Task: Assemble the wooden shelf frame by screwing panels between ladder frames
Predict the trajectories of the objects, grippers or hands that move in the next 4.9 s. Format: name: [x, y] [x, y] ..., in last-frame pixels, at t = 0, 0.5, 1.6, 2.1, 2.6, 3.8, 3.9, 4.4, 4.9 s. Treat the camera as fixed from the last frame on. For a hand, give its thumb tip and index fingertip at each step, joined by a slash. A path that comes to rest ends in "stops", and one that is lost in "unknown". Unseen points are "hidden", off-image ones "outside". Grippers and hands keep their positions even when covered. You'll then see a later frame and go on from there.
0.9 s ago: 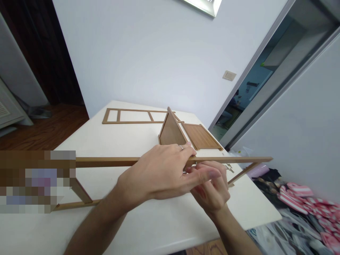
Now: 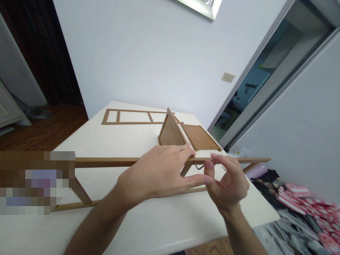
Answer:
metal hex key: [202, 167] [205, 168] [197, 172] [194, 173] [191, 172] [193, 170] stops
left hand: [214, 176]/[190, 164] [191, 170]/[190, 159] [183, 166]/[193, 157] [184, 166]/[193, 156] [184, 165]/[193, 156] [173, 164]/[190, 157] [173, 163]/[190, 159] [181, 160]/[189, 168] [181, 160]/[193, 159]
right hand: [208, 161]/[212, 153] [208, 166]/[217, 160] [200, 176]/[199, 180] [187, 179]/[189, 181] [183, 179]/[184, 183] [182, 174]/[182, 171] [182, 172]/[183, 170] [185, 172]/[184, 170] [187, 173]/[184, 169]

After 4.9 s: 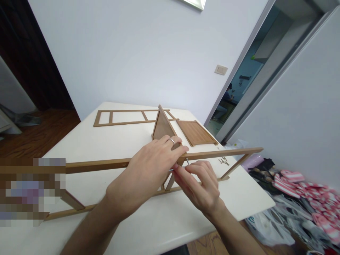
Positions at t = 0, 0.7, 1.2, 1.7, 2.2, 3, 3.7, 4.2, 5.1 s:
metal hex key: [184, 164] [184, 160] [181, 158] [181, 156] [183, 156] [186, 157] [183, 160] [182, 163] [185, 157]
left hand: [172, 157]/[185, 155] [170, 162]/[184, 153] [170, 160]/[184, 140] [173, 158]/[182, 151] [177, 151]/[181, 155] [172, 151]/[178, 156] [173, 156]/[182, 154] [176, 158]/[181, 154] [176, 157]/[183, 159]
right hand: [178, 170]/[175, 166] [179, 165]/[178, 163] [180, 162]/[178, 160] [183, 156]/[181, 149] [190, 153]/[185, 147] [188, 159]/[184, 147] [188, 164]/[181, 150] [187, 164]/[180, 150] [187, 157]/[182, 149]

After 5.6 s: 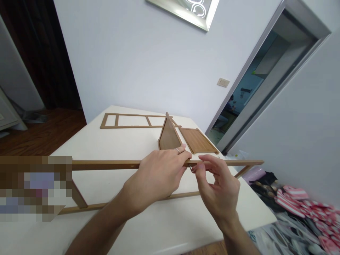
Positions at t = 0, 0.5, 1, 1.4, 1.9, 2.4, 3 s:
metal hex key: [192, 168] [197, 168] [197, 168] [195, 169] [202, 176] [195, 179] [222, 197]
wooden shelf panel: [170, 140] [171, 140] [172, 140] [171, 140] [171, 140] [171, 140] [177, 139]
right hand: [199, 163]/[199, 158] [204, 165]/[205, 159] [198, 168]/[199, 158] [202, 162]/[196, 155] [210, 165]/[201, 164] [203, 172]/[198, 174] [228, 190]/[220, 193]

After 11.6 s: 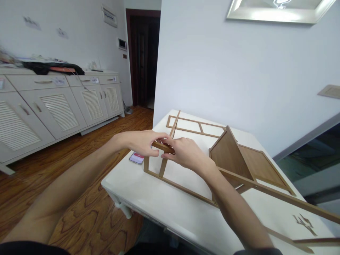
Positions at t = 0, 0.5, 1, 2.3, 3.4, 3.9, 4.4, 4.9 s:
wooden ladder frame: [209, 184] [209, 184] [210, 187] [217, 190] stops
wooden shelf panel: [172, 137] [171, 136] [175, 142] [187, 128] outside outside outside outside
small metal screw: hidden hidden hidden hidden hidden hidden outside [282, 198]
left hand: [157, 151]/[172, 147] [167, 153]/[166, 149] [167, 156]/[165, 150] [186, 136]/[180, 139] outside outside outside [290, 143]/[276, 149]
right hand: [164, 155]/[164, 142] [163, 156]/[166, 145] [210, 179]/[209, 187] [233, 199]/[231, 210] [323, 226]/[334, 223] [294, 220]/[297, 217] outside [295, 205]/[288, 201]

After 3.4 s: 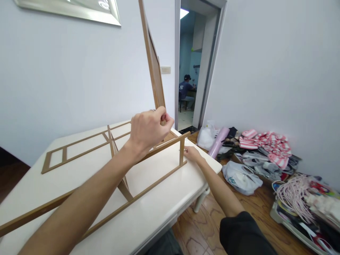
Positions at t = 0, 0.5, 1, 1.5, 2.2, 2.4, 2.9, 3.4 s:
wooden shelf panel: [156, 74] [160, 79] [129, 80] outside outside outside outside outside
small metal screw: hidden hidden [200, 133] [85, 181] outside outside outside outside
left hand: [164, 116]/[161, 122] [169, 123]/[166, 128] [144, 120]/[143, 127] [18, 143]/[22, 153] outside outside outside outside
right hand: [182, 145]/[184, 139] [178, 151]/[180, 147] [194, 130]/[195, 130] [88, 180]/[94, 177] outside outside outside outside

